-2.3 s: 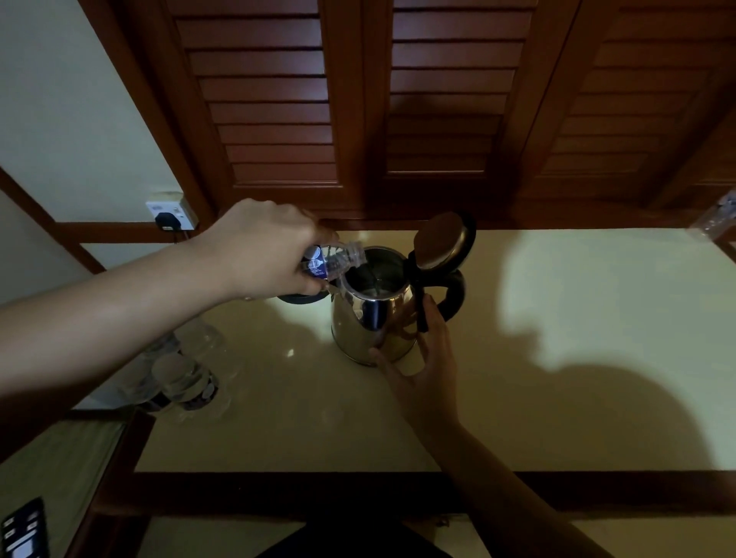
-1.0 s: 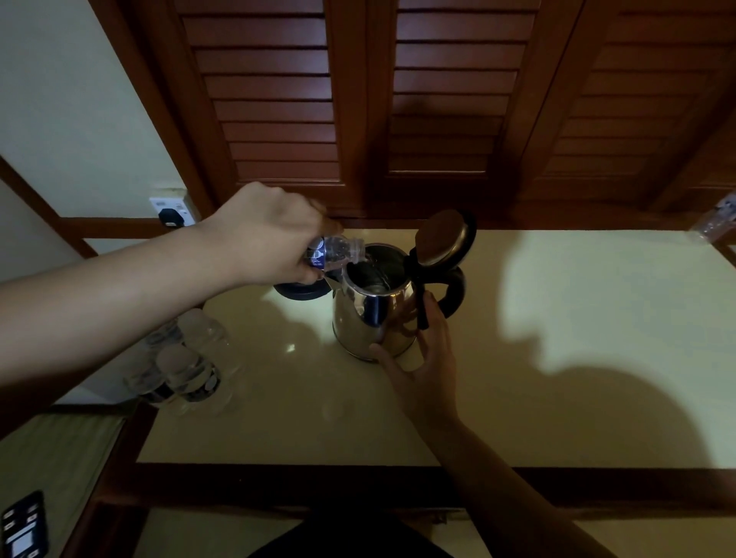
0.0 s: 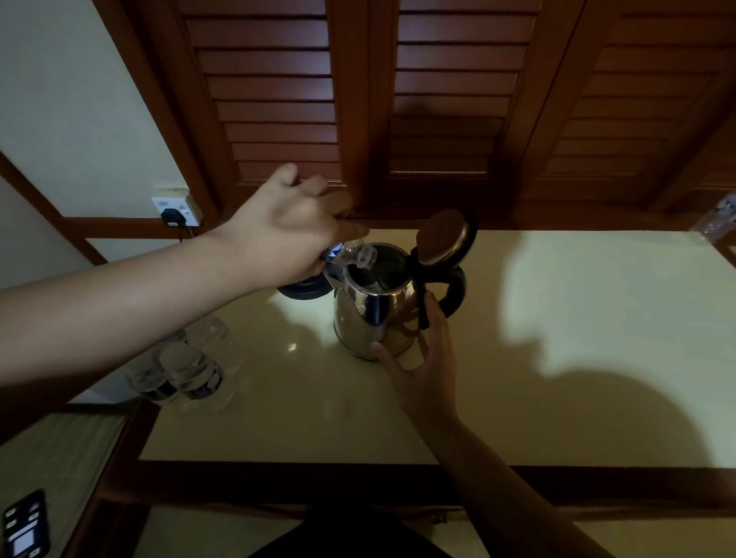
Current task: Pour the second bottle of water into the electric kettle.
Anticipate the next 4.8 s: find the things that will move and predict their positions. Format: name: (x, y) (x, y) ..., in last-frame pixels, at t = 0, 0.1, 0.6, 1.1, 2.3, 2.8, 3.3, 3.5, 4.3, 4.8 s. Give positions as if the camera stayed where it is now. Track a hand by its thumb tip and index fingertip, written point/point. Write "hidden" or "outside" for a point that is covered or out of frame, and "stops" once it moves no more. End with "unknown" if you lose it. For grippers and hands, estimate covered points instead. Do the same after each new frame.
clear water bottle with blue label: (340, 250) (346, 251) (350, 268) (336, 283) (395, 385) (396, 392) (396, 392) (407, 387) (623, 373) outside
white bottle cap: (336, 407) (336, 407) (336, 407) (336, 407) (394, 357) (406, 364) (398, 366) (392, 366) (647, 339) outside
left hand: (308, 256)/(350, 224) (310, 241)/(358, 222) (317, 258)/(354, 246) (358, 307)/(349, 256) (397, 367)/(404, 332) (426, 379)/(416, 368) (423, 377)/(414, 370) (403, 376)/(409, 358) (638, 351)/(613, 353) (707, 305)/(692, 273)
right hand: (375, 344)/(430, 292) (375, 343)/(430, 292) (376, 343)/(430, 292) (389, 351)/(432, 301) (388, 406)/(397, 357) (389, 405)/(393, 365) (386, 405)/(394, 362) (399, 403)/(406, 357) (610, 395)/(608, 344) outside

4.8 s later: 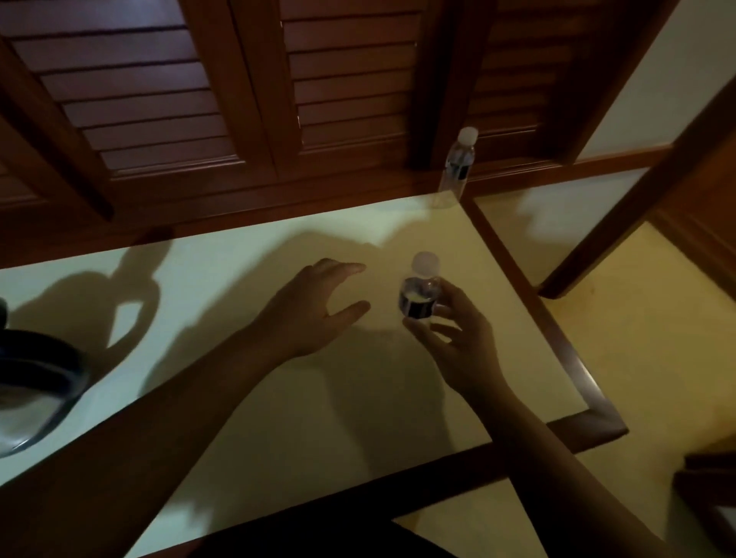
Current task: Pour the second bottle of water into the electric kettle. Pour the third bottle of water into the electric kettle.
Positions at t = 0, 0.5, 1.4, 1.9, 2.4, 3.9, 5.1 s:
clear water bottle with blue label: (419, 297) (465, 218) (474, 190) stops
white bottle cap: (425, 263) (481, 182) (486, 155) (474, 146) (474, 146) hidden hidden
left hand: (366, 300)/(365, 262) (395, 251)/(380, 220) (391, 251)/(378, 223) (378, 256)/(363, 213) (183, 367)/(182, 335) outside outside
right hand: (408, 322)/(428, 278) (456, 227)/(475, 204) (461, 206)/(479, 187) (440, 244)/(474, 209) (230, 335)/(226, 329) outside outside

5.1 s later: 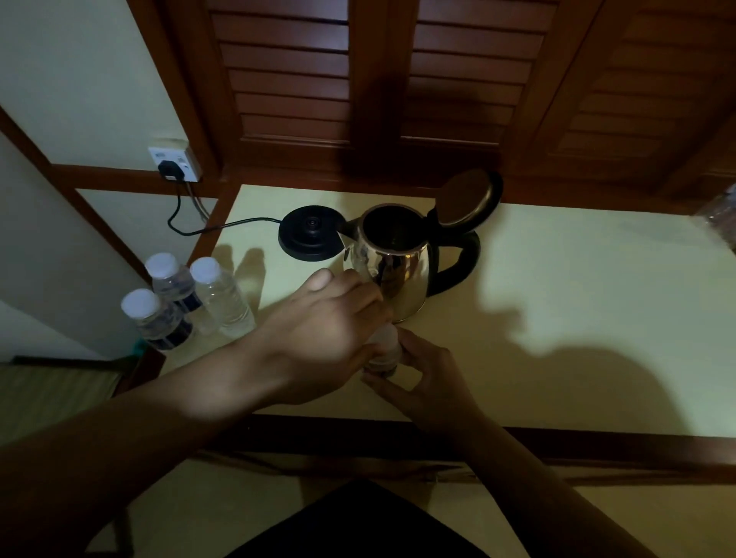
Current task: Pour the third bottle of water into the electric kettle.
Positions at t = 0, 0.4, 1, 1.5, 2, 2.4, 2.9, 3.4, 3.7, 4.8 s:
clear water bottle with blue label: (383, 357) (386, 359) (383, 358) (382, 354) (379, 356) (379, 355) (378, 357) (367, 339) (345, 283) (333, 205)
white bottle cap: (384, 335) (386, 336) (383, 335) (382, 334) (365, 307) (325, 364) stops
left hand: (382, 344)/(379, 318) (394, 342)/(372, 319) (382, 345)/(402, 313) (407, 357)/(388, 308) (374, 321)/(380, 295) (333, 379)/(337, 349) (373, 386)/(376, 329) (372, 361)/(373, 319) (353, 302)/(349, 262) (363, 222)/(352, 172)
right hand: (368, 370)/(374, 331) (367, 371)/(372, 342) (366, 370)/(375, 331) (371, 371)/(379, 331) (366, 373)/(377, 325) (362, 376)/(374, 323) (426, 331)/(445, 287) (382, 310)/(441, 265) (381, 304)/(437, 260) (384, 304)/(437, 260)

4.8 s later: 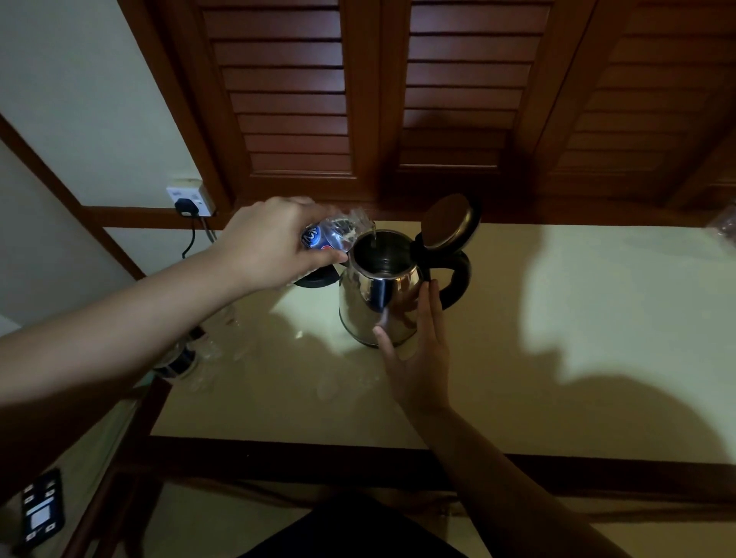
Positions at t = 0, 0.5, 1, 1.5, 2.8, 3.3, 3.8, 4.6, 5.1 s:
left hand: (350, 250)/(340, 203) (352, 252)/(349, 203) (348, 256)/(350, 208) (347, 261)/(333, 226) (346, 255)/(359, 218) (343, 249)/(353, 206) (340, 247)/(335, 204) (343, 240)/(355, 196) (345, 234)/(369, 187)

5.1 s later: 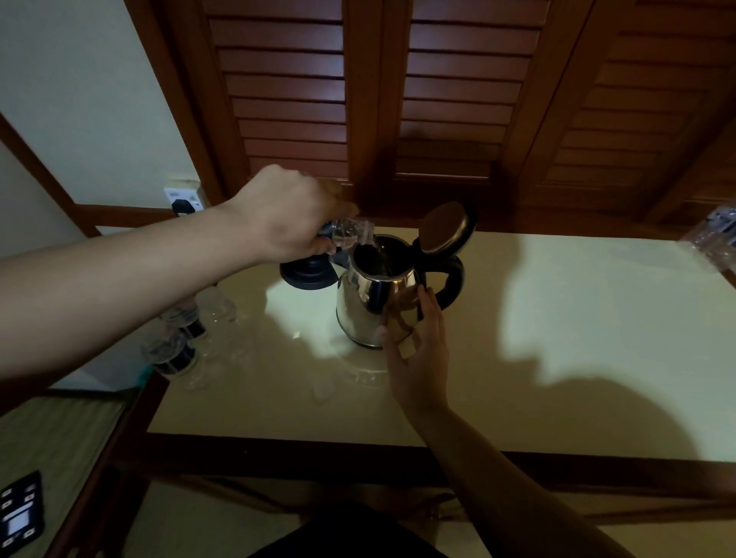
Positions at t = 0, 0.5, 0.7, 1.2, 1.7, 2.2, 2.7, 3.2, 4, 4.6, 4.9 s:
clear water bottle with blue label: (333, 231) (338, 229) (339, 228) (342, 230) (349, 234) (352, 235) (345, 228) (376, 363) (389, 362) stops
white bottle cap: (324, 389) (324, 389) (324, 389) (324, 389) (324, 389) (324, 389) (324, 389) (333, 372) (348, 341) (396, 339) (387, 340)
left hand: (348, 237)/(372, 193) (349, 232)/(373, 191) (349, 234)/(375, 193) (337, 240)/(369, 207) (340, 224)/(364, 222) (338, 227)/(362, 229) (347, 244)/(370, 208) (383, 387)/(386, 336) (350, 351)/(353, 329) (414, 342)/(386, 327) (404, 350)/(401, 331)
right hand: (385, 326)/(423, 286) (385, 326)/(424, 285) (386, 327)/(424, 288) (385, 328)/(422, 286) (385, 327)/(423, 287) (386, 328)/(423, 288) (384, 327)/(423, 287) (368, 386)/(399, 330) (374, 383)/(399, 340) stops

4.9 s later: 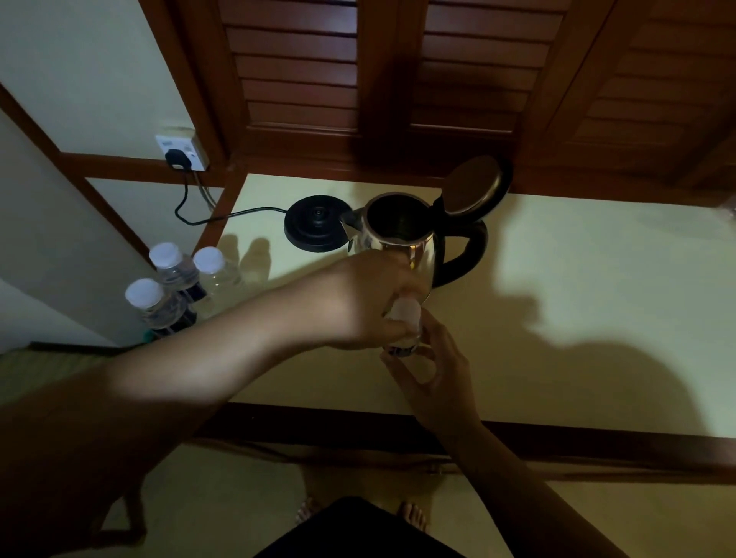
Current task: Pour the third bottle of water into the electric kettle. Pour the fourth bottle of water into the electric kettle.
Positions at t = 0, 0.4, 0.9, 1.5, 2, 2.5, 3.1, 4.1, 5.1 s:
clear water bottle with blue label: (403, 337) (407, 340) (424, 336) (730, 341) outside outside outside outside hidden
white bottle cap: (405, 311) (418, 310) (435, 309) (725, 326) outside outside outside hidden hidden
left hand: (424, 322)/(419, 301) (424, 299)/(400, 297) (426, 304)/(461, 276) (637, 320)/(633, 286) (680, 276)/(672, 241) (700, 256)/(672, 230) (694, 256)/(670, 229) (553, 318)/(544, 314) (133, 330)/(107, 316)
right hand: (385, 352)/(409, 308) (386, 351)/(407, 306) (408, 354)/(445, 309) (657, 356)/(712, 330) outside outside outside (608, 307)/(600, 291) (191, 367)/(195, 315)

